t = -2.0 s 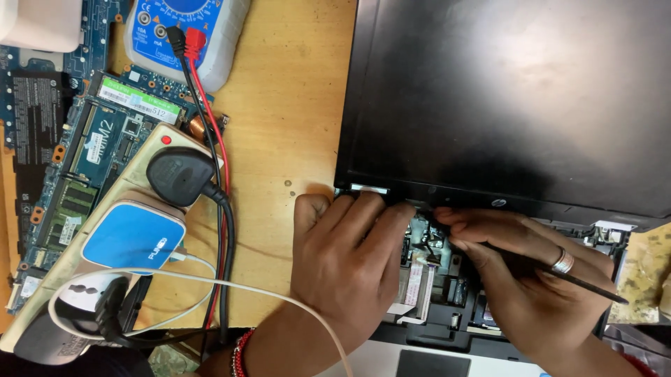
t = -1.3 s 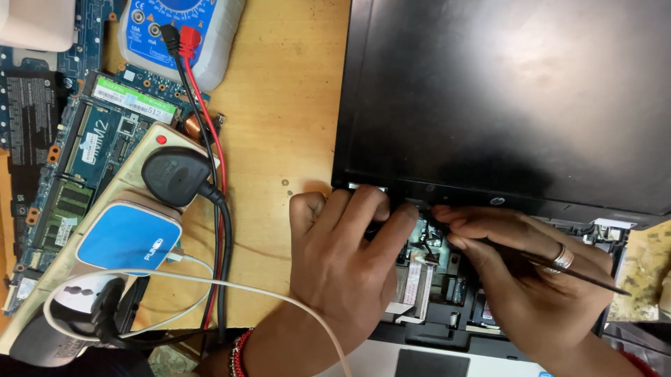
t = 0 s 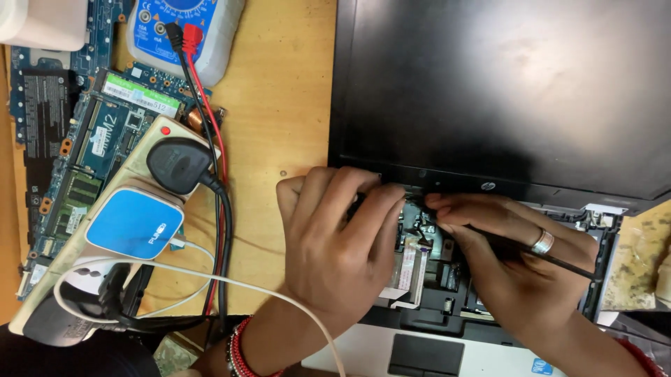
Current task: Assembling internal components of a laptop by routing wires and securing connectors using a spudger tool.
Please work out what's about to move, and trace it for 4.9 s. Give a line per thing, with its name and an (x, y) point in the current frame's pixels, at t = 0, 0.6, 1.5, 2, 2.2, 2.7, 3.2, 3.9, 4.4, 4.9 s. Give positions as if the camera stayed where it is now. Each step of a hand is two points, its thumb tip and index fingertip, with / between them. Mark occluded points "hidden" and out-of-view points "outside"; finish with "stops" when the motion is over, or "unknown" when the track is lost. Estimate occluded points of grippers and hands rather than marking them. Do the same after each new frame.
black tweezers: (514, 246) (515, 243) (517, 245) (518, 244) (518, 244) (515, 245) (518, 244) (520, 237) (532, 247) (481, 226)
left hand: (397, 193)/(402, 193) (362, 198)/(380, 200) (375, 208)/(392, 204) (382, 213)/(384, 211) (378, 227)/(381, 221) (389, 231)/(388, 231) (376, 220)/(401, 195) (366, 248)/(407, 201) (367, 235)/(395, 203) (362, 219)/(369, 216)
right hand: (444, 216)/(441, 223) (444, 214)/(443, 220) (443, 215)/(442, 218) (445, 215)/(444, 219) (441, 217)/(442, 219) (443, 215)/(442, 219) (444, 219)/(444, 219) (446, 215)/(446, 215) (455, 221)/(452, 218) (465, 232)/(444, 229)

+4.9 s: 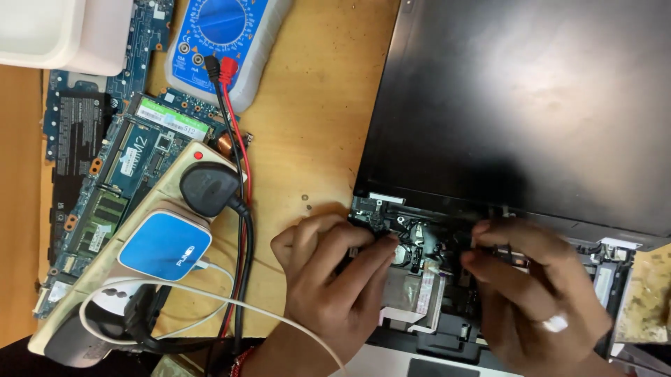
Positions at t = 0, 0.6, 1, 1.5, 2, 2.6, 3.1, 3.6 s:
black tweezers: (505, 257) (476, 262) (469, 261) (475, 264) (458, 250) (487, 250) stops
left hand: (389, 246)/(396, 243) (382, 245)/(390, 238) (393, 256)/(400, 257) (393, 263)/(397, 267) (392, 264)/(395, 259) (403, 265)/(404, 256) (392, 264)/(397, 241) (409, 243)/(403, 249)
right hand: (489, 261)/(468, 258) (455, 243)/(428, 218) (479, 258)/(422, 218) (480, 252)/(423, 226) (440, 248)/(409, 233) (458, 231)/(434, 218) (464, 231)/(429, 216) (458, 235)/(428, 220)

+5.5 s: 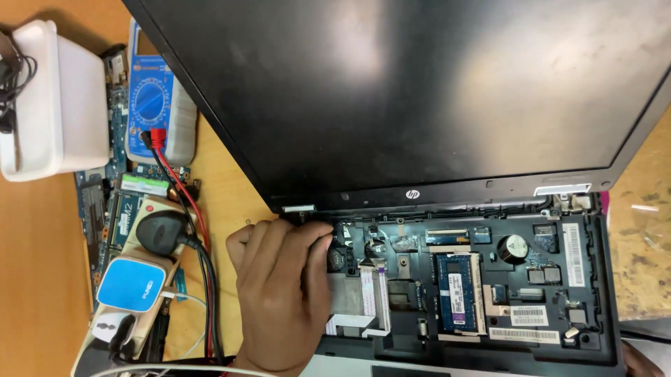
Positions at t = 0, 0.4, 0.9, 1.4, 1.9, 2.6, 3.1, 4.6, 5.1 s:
black tweezers: hidden hidden hidden hidden (375, 235) (356, 257) (357, 255) (342, 268) (345, 264)
left hand: (321, 239)/(330, 235) (323, 251)/(328, 245) (334, 251)/(332, 250) (323, 268)/(317, 263) (299, 275)/(296, 259) (289, 280)/(287, 258) (297, 282)/(289, 255) (303, 287)/(302, 272) unknown
right hand: (632, 296)/(630, 294) (621, 315)/(615, 303) unknown

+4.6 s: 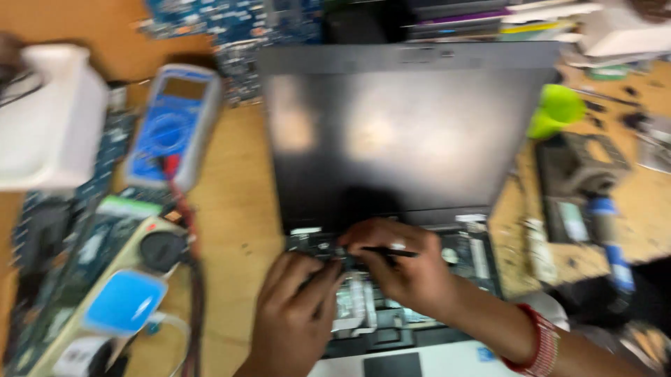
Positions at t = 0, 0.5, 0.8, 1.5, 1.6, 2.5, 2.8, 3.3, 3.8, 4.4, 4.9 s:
black tweezers: (382, 250) (386, 246) (389, 244) (396, 238) (414, 244) (390, 308) (395, 307) (391, 303) (400, 296) (404, 302) (408, 306)

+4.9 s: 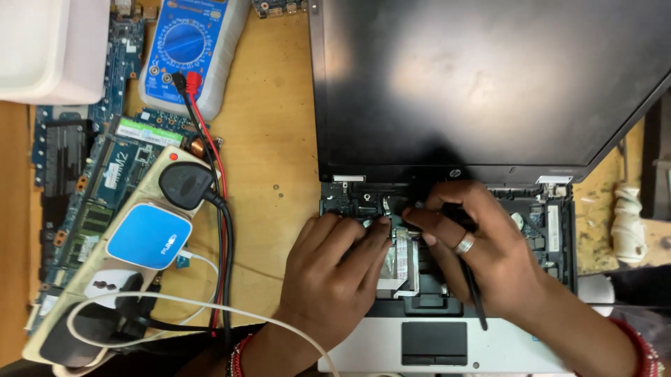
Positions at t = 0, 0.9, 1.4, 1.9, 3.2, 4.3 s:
black tweezers: (469, 272) (469, 250) (477, 229) (469, 208) stops
left hand: (388, 238)/(386, 222) (370, 242)/(385, 228) (369, 238)/(381, 228) (364, 239)/(376, 225) (364, 248)/(385, 231) (372, 242)/(384, 227)
right hand: (431, 228)/(410, 211) (440, 212)/(432, 219) (413, 225)/(421, 210) (415, 221)/(422, 214) (411, 223)/(416, 216) (410, 220)/(414, 218)

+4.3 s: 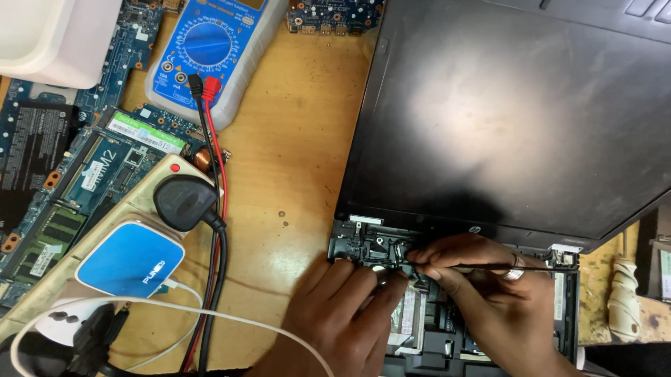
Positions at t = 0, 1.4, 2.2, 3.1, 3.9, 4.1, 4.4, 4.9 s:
left hand: (394, 296)/(404, 278) (377, 289)/(395, 273) (380, 285)/(395, 273) (392, 281)/(395, 272) (377, 285)/(392, 272) (379, 287)/(393, 271) (392, 286)/(397, 269) (384, 285)/(397, 269)

